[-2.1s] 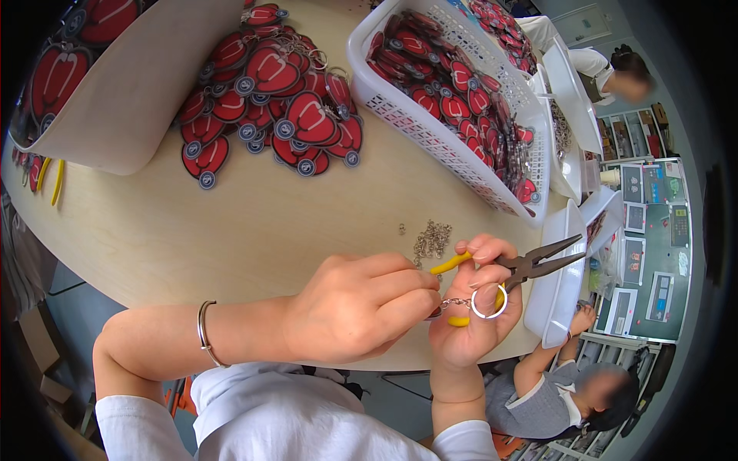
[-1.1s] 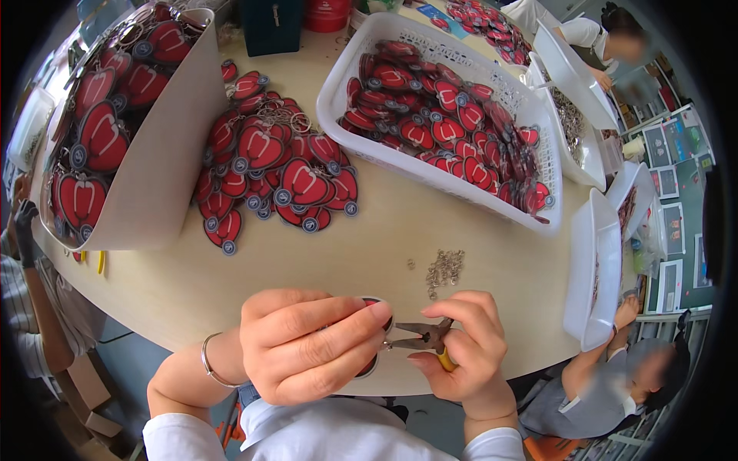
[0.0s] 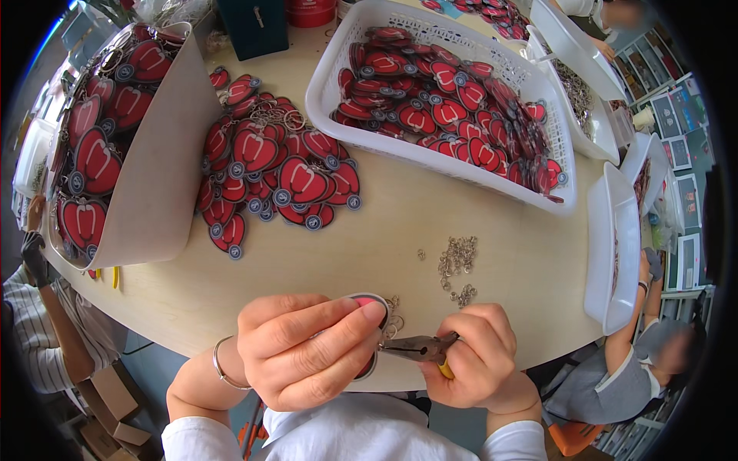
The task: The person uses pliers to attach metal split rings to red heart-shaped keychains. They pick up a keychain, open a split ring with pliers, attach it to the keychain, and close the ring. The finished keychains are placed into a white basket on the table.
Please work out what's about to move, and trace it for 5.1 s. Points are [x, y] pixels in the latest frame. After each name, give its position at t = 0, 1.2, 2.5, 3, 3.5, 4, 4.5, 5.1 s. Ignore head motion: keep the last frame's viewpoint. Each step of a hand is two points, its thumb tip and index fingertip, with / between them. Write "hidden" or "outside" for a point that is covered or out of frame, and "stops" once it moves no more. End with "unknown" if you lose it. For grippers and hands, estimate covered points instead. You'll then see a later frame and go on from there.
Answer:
yellow-handled pliers: [432, 349] [497, 249] [460, 242] [446, 252] [451, 271] [385, 286] [423, 254] [485, 247]
red heart charm: [362, 337] hidden [318, 188] stops
red heart charm: hidden hidden [389, 266] [393, 288] [401, 298] [288, 238] [363, 257] [382, 276]
metal split ring with chain: hidden hidden hidden hidden hidden hidden [414, 286] [437, 288]
left hand: [360, 331]/[364, 332] [402, 140]/[411, 102] [403, 273]/[392, 247] [413, 299]/[407, 282] [398, 296]/[405, 288] [322, 238]/[307, 226] [377, 266]/[373, 259] [399, 283]/[396, 277]
right hand: [420, 356]/[451, 356] [467, 261]/[484, 266] [432, 273]/[438, 272] [425, 283]/[426, 284] [425, 294]/[438, 289] [394, 310]/[400, 298] [426, 281]/[431, 269] [441, 287]/[452, 279]

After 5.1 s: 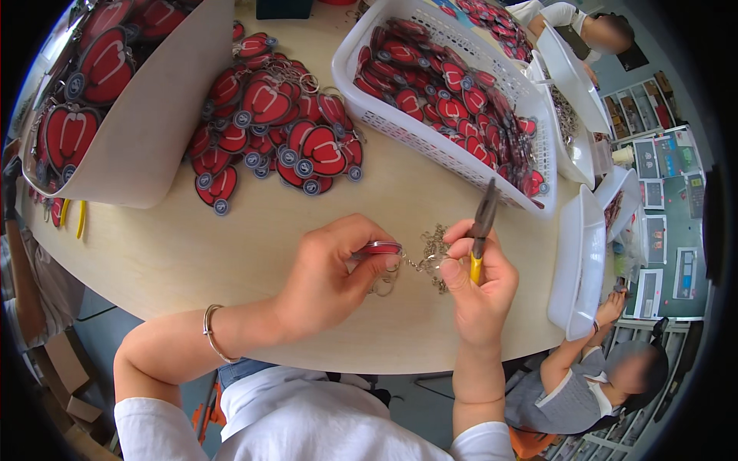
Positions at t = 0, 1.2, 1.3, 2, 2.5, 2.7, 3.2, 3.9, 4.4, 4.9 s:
yellow-handled pliers: [481, 230] [496, 234] [496, 235] [442, 293] [423, 309] [417, 316] [407, 322] [419, 261] [461, 215] [430, 217]
red heart charm: [376, 249] [388, 258] [389, 257] [366, 287] [358, 301] [354, 306] [347, 313] hidden hidden hidden
metal split ring with chain: [431, 265] [446, 261] [446, 261] [393, 280] [389, 293] [383, 300] [377, 308] hidden hidden hidden
left hand: [391, 258]/[390, 252] [400, 268]/[402, 261] [400, 268]/[400, 261] [349, 268]/[381, 262] [358, 290]/[385, 270] [365, 298]/[380, 274] [364, 300]/[371, 288] [308, 128]/[306, 78] [403, 106]/[410, 88] [387, 121]/[380, 117]
right hand: [437, 263]/[445, 259] [451, 263]/[459, 260] [451, 265]/[459, 260] [402, 308]/[438, 309] [397, 317]/[433, 323] [394, 321]/[426, 325] [400, 332]/[423, 328] [405, 274]/[429, 276] [445, 235]/[456, 232] [419, 240]/[430, 233]

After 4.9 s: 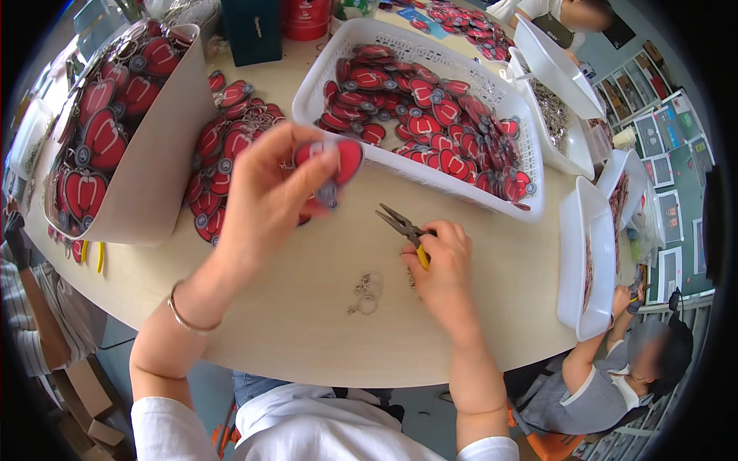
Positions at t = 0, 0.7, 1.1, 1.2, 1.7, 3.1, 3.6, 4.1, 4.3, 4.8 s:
yellow-handled pliers: [413, 234] [418, 243] [408, 239] [403, 239] [407, 246] [382, 258] [437, 233] [438, 220] [445, 216] [455, 220]
red heart charm: [330, 164] [348, 246] [345, 242] [345, 244] [359, 268] [322, 246] [353, 269] [357, 278] stops
metal split ring with chain: hidden hidden hidden hidden hidden [373, 289] [403, 273] [396, 265] [400, 261] [408, 260]
left hand: [335, 154]/[333, 150] [356, 256]/[354, 245] [351, 252]/[351, 239] [353, 255]/[351, 242] [368, 280]/[367, 272] [335, 247]/[331, 238] [362, 275]/[359, 265] [368, 286]/[364, 274] [369, 289]/[366, 277] [371, 293]/[368, 278]
right hand: [405, 257]/[415, 249] [417, 264]/[427, 258] [406, 262]/[414, 254] [401, 263]/[410, 254] [385, 278]/[393, 270] [389, 283]/[393, 272] [408, 269]/[418, 260] [394, 262]/[405, 257] [398, 259]/[410, 255] [406, 261]/[417, 256]

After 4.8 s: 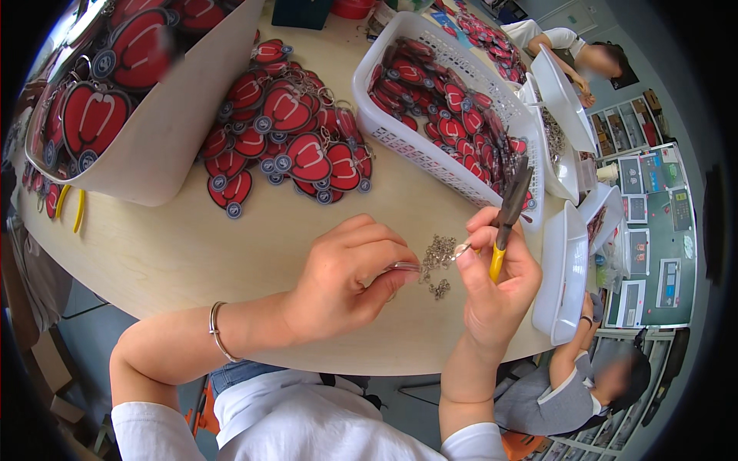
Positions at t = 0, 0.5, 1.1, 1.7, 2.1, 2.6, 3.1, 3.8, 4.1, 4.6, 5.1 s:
yellow-handled pliers: [506, 221] [507, 224] [505, 232] [510, 226] [511, 226] [518, 228] [521, 232] [457, 301] [435, 307] [424, 318] [414, 327]
red heart charm: [399, 267] [399, 265] [398, 261] [400, 266] [402, 271] [406, 276] [402, 278] [396, 281] [385, 291] [382, 295] [374, 301]
metal split ring with chain: [459, 251] [460, 257] [452, 273] [459, 263] [462, 261] [467, 261] [469, 266] [418, 284] [407, 294] [401, 306] [390, 316]
right hand: [457, 251]/[468, 248] [458, 257]/[467, 251] [453, 271]/[462, 265] [456, 262]/[468, 256] [460, 261]/[471, 256] [463, 261]/[475, 258] [466, 267]/[477, 263] [421, 316]/[448, 315] [410, 319]/[441, 320] [402, 327]/[433, 329] [397, 334]/[429, 336]

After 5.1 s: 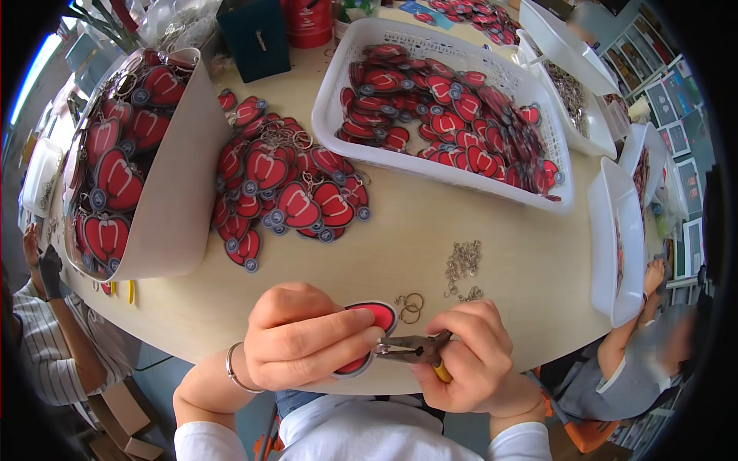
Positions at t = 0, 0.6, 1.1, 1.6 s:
yellow-handled pliers: [427, 349] [423, 356] [425, 323] [432, 298]
red heart charm: [362, 335] [359, 336] [369, 309] hidden
left hand: [359, 337]/[374, 330] [357, 341]/[373, 338] [357, 310]/[378, 307] [325, 152]/[317, 113]
right hand: [410, 357]/[442, 357] [414, 359]/[444, 363] [417, 331]/[442, 331] [411, 309]/[438, 311]

